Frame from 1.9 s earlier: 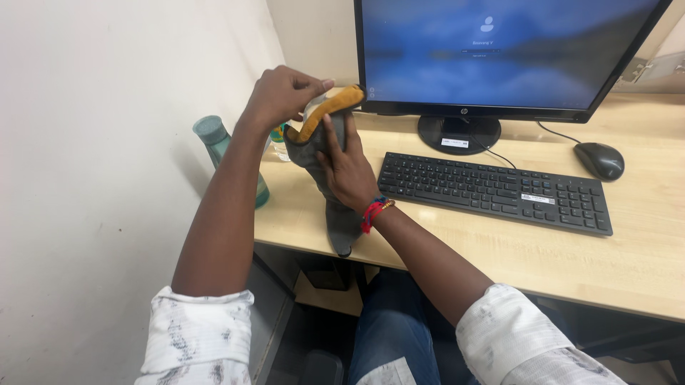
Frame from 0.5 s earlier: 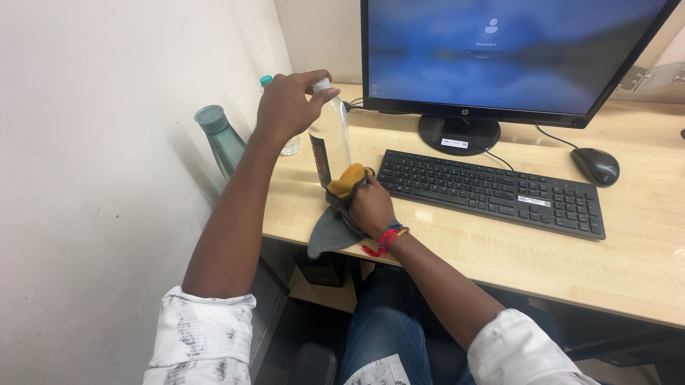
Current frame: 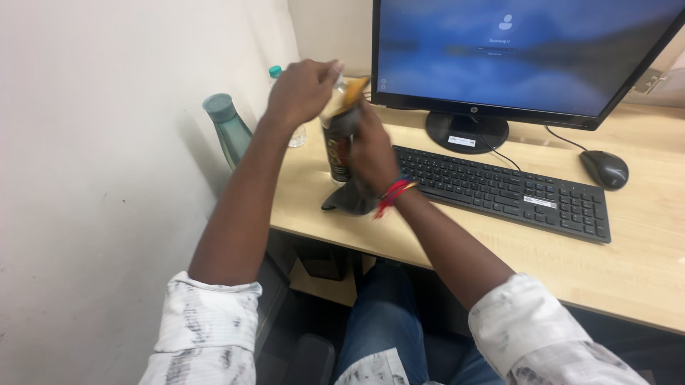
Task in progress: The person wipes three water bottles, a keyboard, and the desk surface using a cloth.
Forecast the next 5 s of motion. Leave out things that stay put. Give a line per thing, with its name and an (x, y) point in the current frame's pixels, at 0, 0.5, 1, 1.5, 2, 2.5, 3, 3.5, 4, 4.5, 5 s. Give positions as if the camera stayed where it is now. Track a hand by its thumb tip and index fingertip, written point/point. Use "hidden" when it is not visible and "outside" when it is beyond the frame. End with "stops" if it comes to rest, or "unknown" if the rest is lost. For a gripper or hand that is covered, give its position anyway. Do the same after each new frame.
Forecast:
gray and yellow cloth: (349, 150) (384, 192) (345, 149) (347, 151) (360, 187) (373, 189) (353, 135) (366, 164) (370, 187) (355, 202) (348, 153)
left hand: (340, 65)/(338, 68) (336, 67)/(334, 70) (338, 67)/(337, 64) (347, 72)/(336, 81) (351, 69)/(336, 76) (346, 70)/(336, 76) (338, 80)/(340, 76) (344, 74)/(341, 74) (342, 76)/(348, 74) (358, 83)/(347, 83) (356, 62)/(347, 68)
right hand: (368, 131)/(358, 106) (392, 145)/(390, 148) (342, 154)/(338, 121) (351, 132)/(342, 97) (345, 204)/(333, 184) (359, 195)/(349, 188) (346, 100)/(353, 62) (342, 123)/(338, 97) (346, 154)/(343, 140) (343, 187)/(365, 178) (335, 148)/(351, 107)

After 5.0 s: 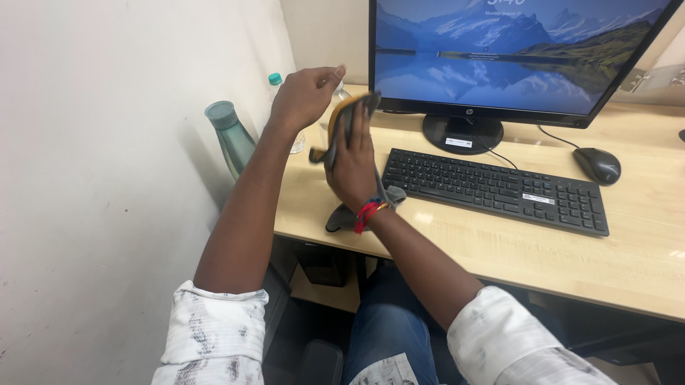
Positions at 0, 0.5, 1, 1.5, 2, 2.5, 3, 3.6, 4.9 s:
gray and yellow cloth: (342, 155) (364, 223) (361, 219) (395, 203) (388, 219) (374, 224) (373, 194) (370, 176) (363, 263)
clear bottle with white cap and black label: (338, 123) (343, 134) (349, 133) (328, 146) (330, 148) (332, 149) (336, 157) (342, 146) (318, 138)
left hand: (347, 66)/(339, 73) (354, 84)/(332, 83) (366, 96)/(339, 85) (267, 127)/(272, 123) (267, 144)/(279, 135) (346, 140)/(321, 108) (363, 141)/(337, 108) (366, 136)/(335, 103) (325, 104)/(299, 90)
right hand: (330, 151)/(344, 110) (328, 199)/(339, 192) (333, 216)/(332, 209) (435, 157)/(415, 150) (398, 171)/(404, 178) (373, 186)/(369, 156) (337, 131)/(338, 108) (373, 106)/(365, 106) (377, 246)/(354, 241)

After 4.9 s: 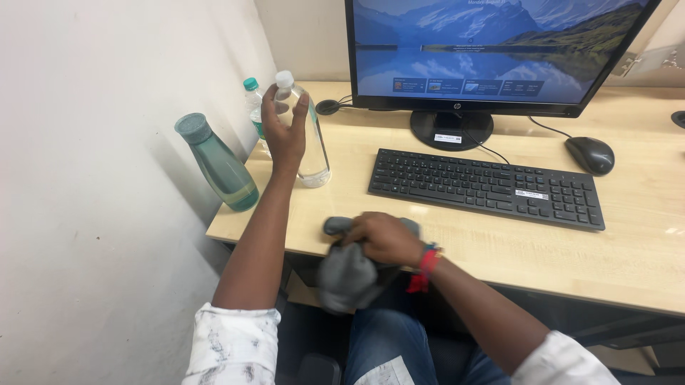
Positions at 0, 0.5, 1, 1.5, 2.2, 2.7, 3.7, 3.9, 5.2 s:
gray and yellow cloth: (355, 262) (390, 253) (395, 246) (418, 250) (533, 187) (524, 229) (525, 226) (542, 216) (378, 131)
clear bottle with white cap and black label: (302, 134) (292, 129) (257, 152) (246, 155) stops
black keyboard with white sticker among the keys: (485, 188) (485, 188) (485, 188) (485, 188) (473, 181) (574, 153) (565, 126) (571, 124) (569, 132)
left hand: (306, 97)/(278, 84) (311, 126)/(261, 84) (283, 150)/(206, 124) (331, 165)/(277, 133) (448, 215)/(469, 148) (548, 189)/(562, 120) (585, 148)/(548, 138) (569, 142)/(549, 112) (330, 198)/(303, 166)
right hand: (369, 244)/(345, 240) (415, 242)/(386, 231) (422, 232)/(400, 210) (449, 240)/(425, 217) (579, 201)/(575, 158) (543, 257)/(524, 223) (549, 257)/(534, 220) (584, 221)/(587, 190) (342, 125)/(344, 116)

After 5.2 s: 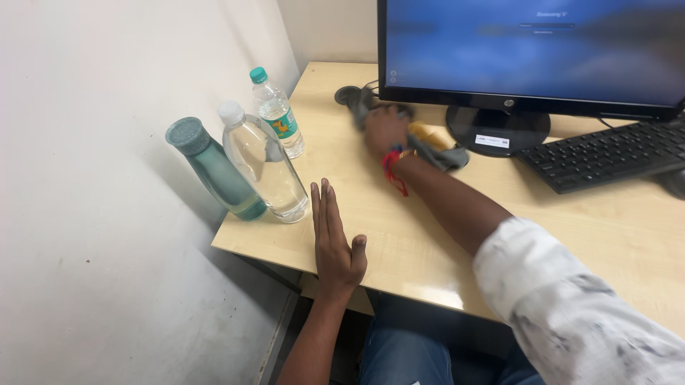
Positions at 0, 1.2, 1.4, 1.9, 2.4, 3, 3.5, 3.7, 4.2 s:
gray and yellow cloth: (412, 134) (421, 149) (414, 184) (402, 209) (444, 228) (489, 224) (300, 254) (295, 264) (529, 250)
left hand: (362, 235)/(328, 188) (390, 226)/(341, 187) (386, 222)/(341, 188) (361, 206)/(344, 168) (364, 202)/(350, 171) (245, 244)/(289, 221) (151, 286)/(207, 233) (178, 287)/(217, 242) (413, 228)/(402, 202)
right hand: (369, 126)/(372, 114) (390, 153)/(389, 131) (390, 194)/(394, 169) (382, 220)/(380, 190) (430, 250)/(437, 224) (464, 235)/(471, 217) (282, 268)/(266, 250) (258, 289)/(242, 274) (544, 261)/(537, 240)

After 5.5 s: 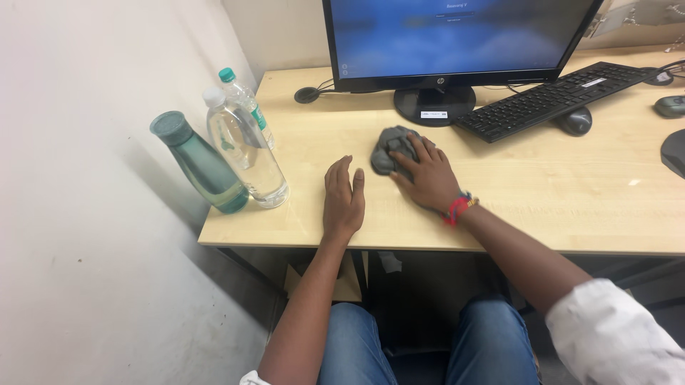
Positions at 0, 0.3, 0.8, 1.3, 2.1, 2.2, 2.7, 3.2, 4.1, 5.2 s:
gray and yellow cloth: (401, 155) (421, 115) (356, 112) (316, 117) (396, 150) (413, 120) (412, 116) (390, 172) (526, 180) (500, 141)
black keyboard with white sticker among the keys: (554, 101) (554, 101) (554, 101) (554, 101) (554, 101) (554, 101) (554, 101) (554, 101) (552, 104) (472, 125)
left hand: (361, 171)/(350, 157) (361, 172)/(349, 161) (363, 176)/(336, 153) (354, 171)/(324, 151) (359, 172)/(331, 154) (361, 172)/(331, 154) (359, 172)/(330, 154) (352, 170)/(325, 154) (542, 133)/(507, 81) (418, 188)/(415, 100)
right hand: (392, 178)/(392, 153) (421, 118)/(424, 108) (340, 119)/(352, 108) (308, 111)/(307, 104) (389, 154)/(386, 144) (404, 143)/(406, 132) (398, 116)/(416, 102) (380, 193)/(369, 173) (538, 188)/(526, 172) (520, 157)/(511, 134)

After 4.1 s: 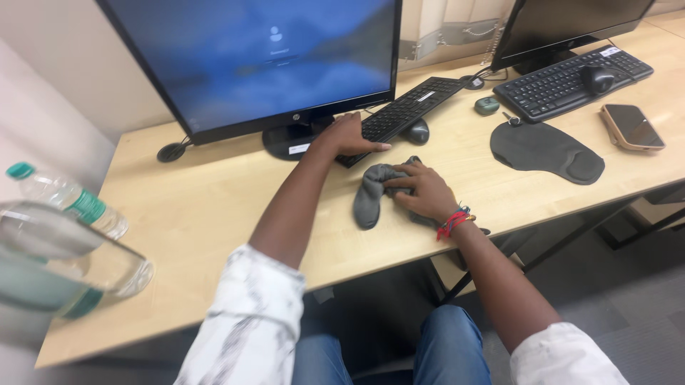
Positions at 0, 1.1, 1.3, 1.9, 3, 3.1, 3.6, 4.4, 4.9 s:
gray and yellow cloth: (387, 190) (360, 160) (373, 121) (399, 140) (488, 158) (482, 173) (475, 178) (519, 167) (525, 146)
black keyboard with white sticker among the keys: (394, 120) (319, 156) (302, 192) (309, 203) stops
black wired mouse: (415, 130) (415, 130) (426, 97) (446, 93) stops
left hand: (389, 147)/(355, 105) (286, 224)/(266, 140) (265, 253)/(255, 168) (274, 260)/(273, 182) (402, 222)/(399, 170) (445, 222)/(439, 172) (481, 213)/(454, 172) (493, 239)/(462, 190) (511, 213)/(477, 191)
right hand: (398, 195)/(386, 183) (378, 171)/(368, 151) (383, 144)/(382, 130) (410, 135)/(401, 128) (493, 171)/(487, 152) (481, 187)/(473, 171) (474, 188)/(469, 170) (515, 180)/(504, 161) (529, 148)/(520, 131)

